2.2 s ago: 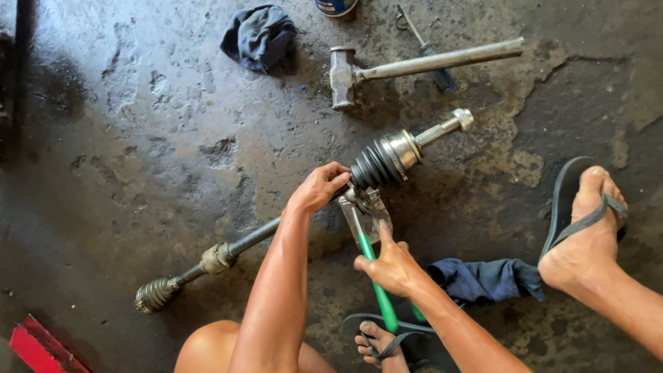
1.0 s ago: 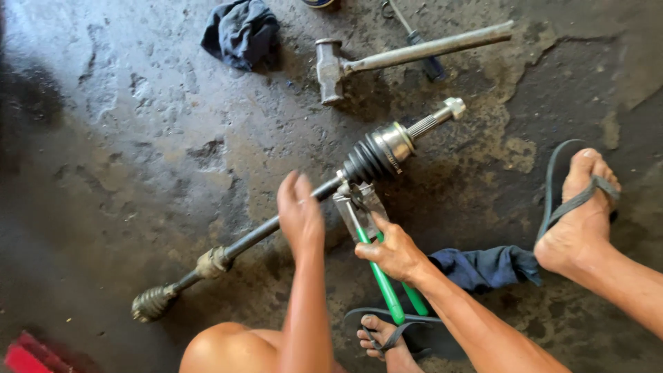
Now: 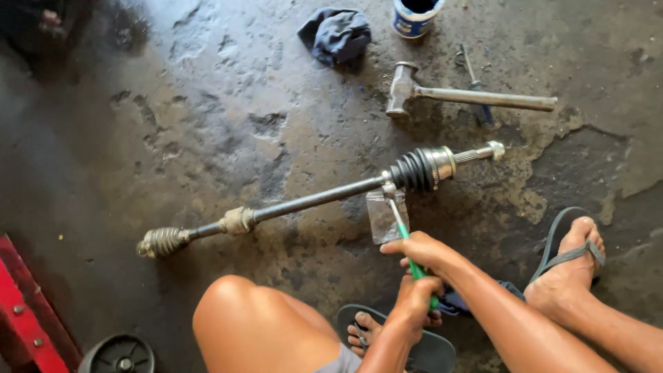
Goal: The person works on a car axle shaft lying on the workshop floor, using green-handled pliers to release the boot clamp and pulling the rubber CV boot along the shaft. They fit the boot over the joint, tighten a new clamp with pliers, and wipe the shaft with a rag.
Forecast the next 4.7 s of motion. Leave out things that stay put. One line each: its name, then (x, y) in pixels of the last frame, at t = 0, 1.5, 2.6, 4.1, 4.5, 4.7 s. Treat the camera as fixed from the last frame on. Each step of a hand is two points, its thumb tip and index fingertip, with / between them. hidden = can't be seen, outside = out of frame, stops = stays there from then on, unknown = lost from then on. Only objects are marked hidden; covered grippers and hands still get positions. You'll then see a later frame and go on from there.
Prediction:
green-handled pincer pliers: (404, 233) (406, 231) (414, 228) (451, 262) (454, 284) (454, 284)
left hand: (436, 286)/(437, 289) (444, 288)/(426, 288) (458, 286)/(437, 289) (389, 188)/(381, 166) (400, 188)/(390, 176) (398, 193)/(391, 179)
right hand: (388, 247)/(396, 255) (390, 249)/(400, 262) (407, 250)/(408, 254) (475, 290)/(461, 274) (474, 239)/(468, 225) (474, 207)/(468, 185)

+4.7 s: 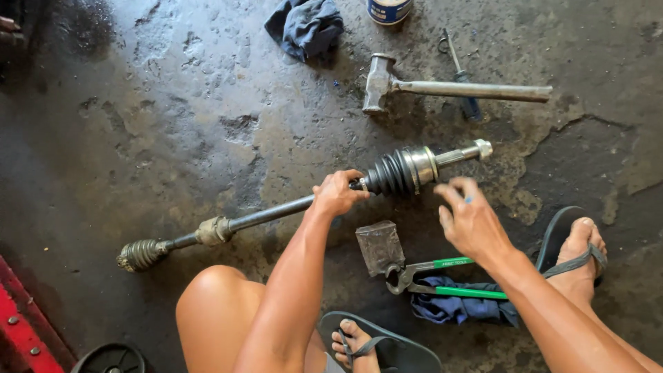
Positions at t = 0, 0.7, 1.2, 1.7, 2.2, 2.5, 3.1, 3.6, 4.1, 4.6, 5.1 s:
car axle shaft with CV boots: (298, 205) (297, 199) (292, 195) (289, 209) (283, 218) (283, 218) (283, 218) (258, 230) (231, 301) stops
blue-purple rag: (458, 306) (458, 306) (458, 306) (458, 306) outside (441, 255) (379, 281) (353, 268) (356, 274) (472, 202) (405, 188)
left hand: (368, 196)/(361, 179) (364, 194)/(357, 174) (359, 189)/(354, 165) (357, 203)/(353, 178) (397, 257)/(393, 250) (411, 268)/(419, 262) (389, 295)/(372, 282) (311, 222)/(313, 197) (316, 218)/(314, 207) (426, 271)/(443, 259) (345, 252)/(350, 245)
right hand: (442, 211)/(436, 189) (421, 185)/(409, 152) (486, 162)/(480, 135) (465, 335)/(457, 311) outside (457, 274)/(456, 253) (421, 217)/(405, 178) (406, 212)/(392, 172) (383, 274)/(378, 267) (482, 191)/(502, 174) (413, 217)/(404, 174)

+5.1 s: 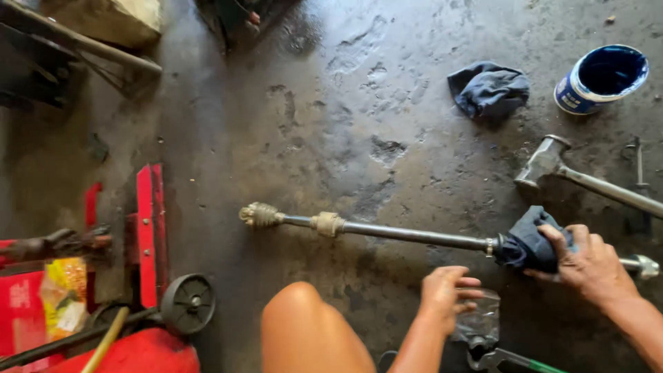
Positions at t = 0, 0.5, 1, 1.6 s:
car axle shaft with CV boots: (430, 237) (391, 212) (368, 231) outside
blue-purple rag: (534, 241) (513, 207) (519, 301) (518, 369)
left hand: (457, 271)/(461, 268) (346, 210)/(356, 217) (346, 194)/(345, 208) (650, 199)/(617, 196)
right hand: (532, 273)/(541, 226) (514, 222)/(531, 216) (528, 325)/(542, 285) outside

